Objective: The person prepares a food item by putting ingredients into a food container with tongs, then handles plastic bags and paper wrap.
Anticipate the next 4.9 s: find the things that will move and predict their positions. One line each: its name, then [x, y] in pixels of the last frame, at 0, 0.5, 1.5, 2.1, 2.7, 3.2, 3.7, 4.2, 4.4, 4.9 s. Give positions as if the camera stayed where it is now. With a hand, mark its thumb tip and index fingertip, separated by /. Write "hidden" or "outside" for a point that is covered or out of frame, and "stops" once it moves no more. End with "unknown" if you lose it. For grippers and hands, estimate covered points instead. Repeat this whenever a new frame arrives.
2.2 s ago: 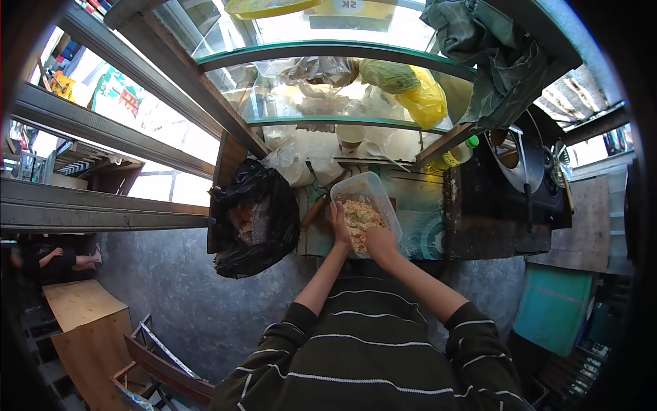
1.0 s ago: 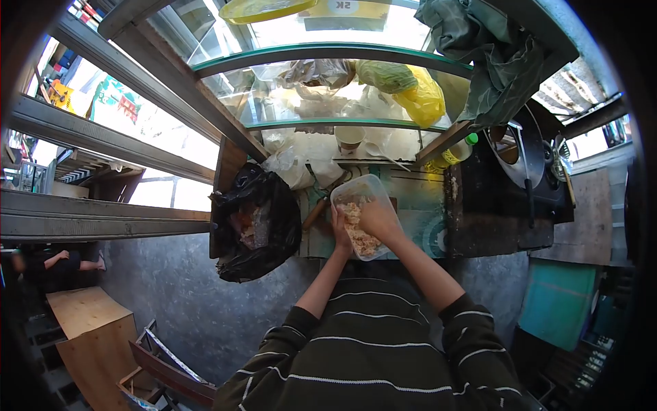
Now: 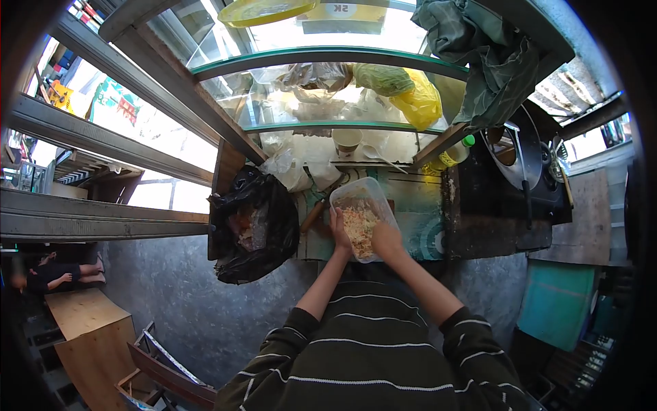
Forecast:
clear plastic food container: [362, 217] [364, 216] [395, 216] [371, 214] [367, 209] [367, 217] stops
metal mixing spoon: hidden hidden hidden [374, 248] [381, 232] hidden hidden hidden hidden [373, 210]
left hand: [335, 210]/[342, 203] [335, 209]/[341, 202] [387, 219]/[360, 190] [359, 209]/[337, 190] [334, 204]/[346, 195] [340, 208]/[345, 202] stops
right hand: [377, 232]/[379, 233] [374, 247]/[376, 248] [397, 237]/[398, 240] [380, 254]/[382, 253] [387, 234]/[387, 243] [377, 231]/[378, 232] [400, 235]/[400, 237] [390, 247]/[391, 247] [381, 235]/[383, 235] [380, 222]/[383, 222]

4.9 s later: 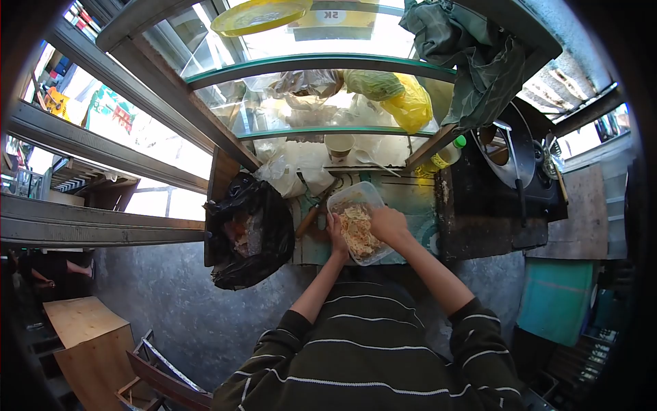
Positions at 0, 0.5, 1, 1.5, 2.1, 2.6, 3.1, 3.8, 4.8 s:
clear plastic food container: [360, 222] [363, 225] [362, 222] [365, 225] [354, 212] [350, 213] [353, 206] [344, 219] [346, 218]
metal mixing spoon: [366, 214] [381, 242] [379, 237] [377, 233] [384, 226] [364, 243] [365, 240] [366, 237] hidden
left hand: [331, 214]/[339, 208] [336, 212]/[345, 206] [336, 215]/[346, 209] [340, 214]/[349, 208] [340, 216]/[315, 209] [338, 221]/[309, 210] [343, 216]/[314, 206] [322, 217]/[316, 204] [329, 222]/[307, 210]
right hand: [373, 226]/[377, 225] [387, 243]/[393, 242] [377, 229]/[378, 230] [386, 230]/[388, 227] [402, 235]/[403, 236] [378, 249]/[379, 252] [356, 247]/[358, 250] [380, 238]/[384, 239] [365, 232]/[371, 235]

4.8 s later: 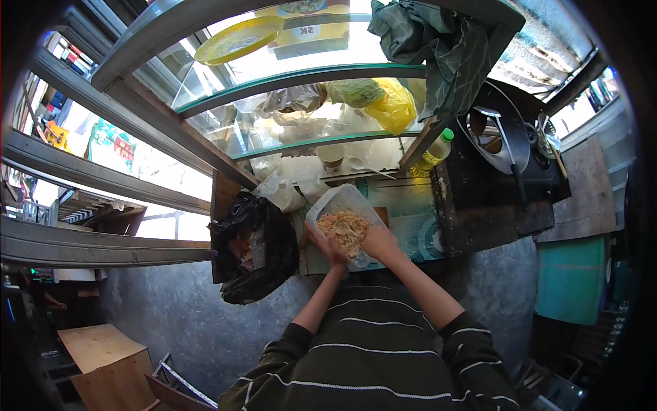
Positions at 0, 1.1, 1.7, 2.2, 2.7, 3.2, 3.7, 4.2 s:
clear plastic food container: [345, 225] [350, 228] [353, 222] [357, 222] [358, 222] [351, 218] stops
metal mixing spoon: hidden [370, 250] [371, 255] [381, 229] [378, 241] [365, 251] [354, 245] hidden
left hand: [328, 231]/[307, 221] [331, 220]/[316, 201] [326, 217]/[328, 205] [334, 223]/[340, 214] [331, 223]/[337, 213] [320, 222]/[324, 212] [318, 226]/[303, 209] [319, 223]/[320, 209]
right hand: [364, 236]/[371, 239] [385, 261]/[387, 262] [380, 259]/[383, 260] [388, 239]/[392, 243] [389, 244]/[400, 250] [371, 256]/[384, 261] [362, 253]/[370, 257] [352, 245]/[362, 249]

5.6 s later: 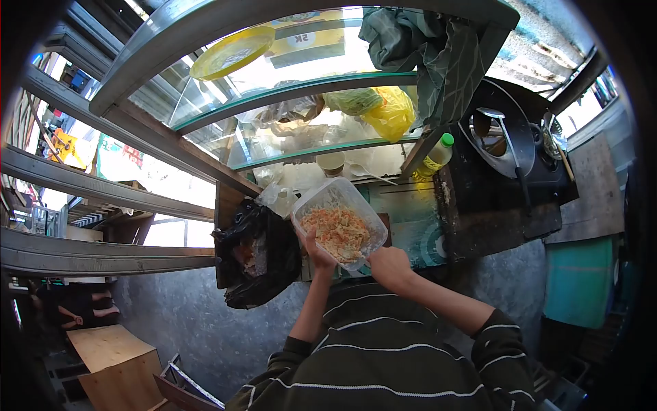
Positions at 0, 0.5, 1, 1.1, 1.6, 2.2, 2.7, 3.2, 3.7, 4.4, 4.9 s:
clear plastic food container: [340, 223] [337, 223] [333, 218] [334, 215] [357, 237] stops
metal mixing spoon: hidden hidden hidden hidden [375, 255] [369, 271] [361, 246] [362, 251] [363, 255] [373, 264] [374, 257]
left hand: [312, 230]/[306, 213] [311, 231]/[298, 214] [308, 227]/[296, 207] [307, 223]/[298, 206] [332, 228]/[321, 203] [329, 231]/[322, 214] [317, 236]/[335, 224] [327, 240]/[329, 231] stops
right hand: [371, 262]/[377, 266] [364, 260]/[374, 262] [367, 256]/[373, 258] [376, 245]/[380, 247] [387, 259]/[394, 259] [375, 271]/[383, 271] [373, 248]/[387, 257] [371, 266]/[373, 267] [378, 260]/[384, 259] [382, 256]/[385, 259] [382, 267]/[392, 268]

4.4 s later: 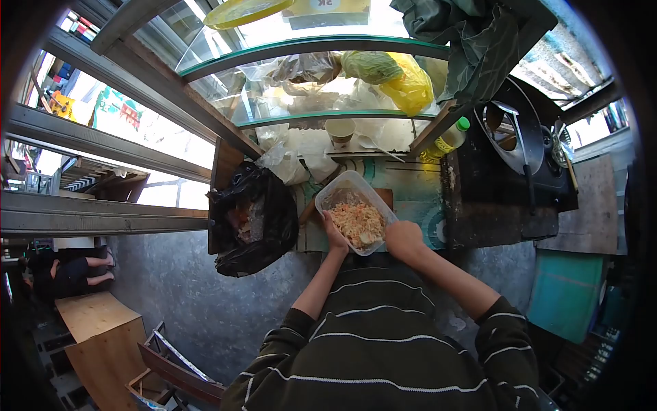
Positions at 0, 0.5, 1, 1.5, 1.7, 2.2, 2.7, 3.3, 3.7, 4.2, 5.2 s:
clear plastic food container: [356, 213] [358, 211] [377, 220] [358, 202] stops
metal mixing spoon: [378, 238] [380, 231] [381, 223] [383, 216] [370, 206] [371, 202] stops
white plastic spoon: [379, 149] [379, 149] [379, 149] [379, 149] [379, 149] [379, 149] [377, 148] [325, 143] [289, 150] [294, 153] [303, 160]
left hand: [323, 212]/[334, 203] [325, 210]/[332, 199] [361, 209]/[340, 195] [325, 201]/[325, 197] [326, 203]/[323, 204] [286, 175]/[260, 163] [280, 163]/[265, 148] [272, 156]/[266, 153] [269, 153]/[265, 149] [276, 146]/[273, 147] [270, 164]/[266, 158]
right hand: [386, 232]/[388, 235] [385, 243]/[395, 246] [390, 258]/[390, 260] [390, 218]/[397, 219] [380, 194]/[381, 190] [319, 157]/[317, 150] [392, 155]/[395, 149] [351, 146]/[352, 144] [305, 153]/[304, 151] [303, 157]/[309, 157] [318, 156]/[319, 157]

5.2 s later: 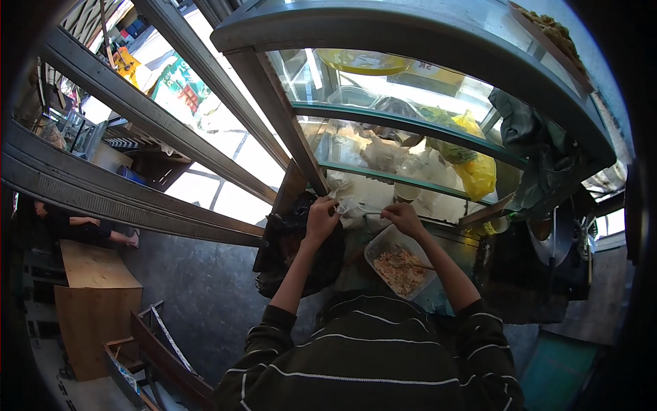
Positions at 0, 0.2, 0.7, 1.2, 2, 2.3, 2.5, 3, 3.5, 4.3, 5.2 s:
white plastic spoon: [368, 212] [370, 212] [390, 214] [416, 277] [378, 215] [360, 213] [363, 202] stops
paper cup: [406, 193] [406, 193] [406, 193] [406, 193] [406, 193] [406, 193] [406, 193] [407, 195] [428, 218] [433, 267] [435, 238]
left hand: [341, 210]/[338, 203] [341, 211]/[340, 203] [339, 213]/[341, 202] [342, 223]/[333, 205] [337, 252]/[329, 239] [336, 248]/[328, 235] [342, 243]/[333, 230] [362, 265]/[355, 254] [367, 270]/[361, 258] [367, 275]/[361, 264] [380, 268]/[365, 269]
right hand: [384, 213]/[383, 214] [387, 214]/[386, 216] [407, 218]/[405, 219] [431, 289]/[431, 284] [400, 222]/[401, 222] [372, 214]/[375, 212] [394, 205]/[401, 185] [397, 202]/[408, 187] [422, 226]/[426, 208] [435, 270]/[433, 254] [428, 246]/[433, 227]

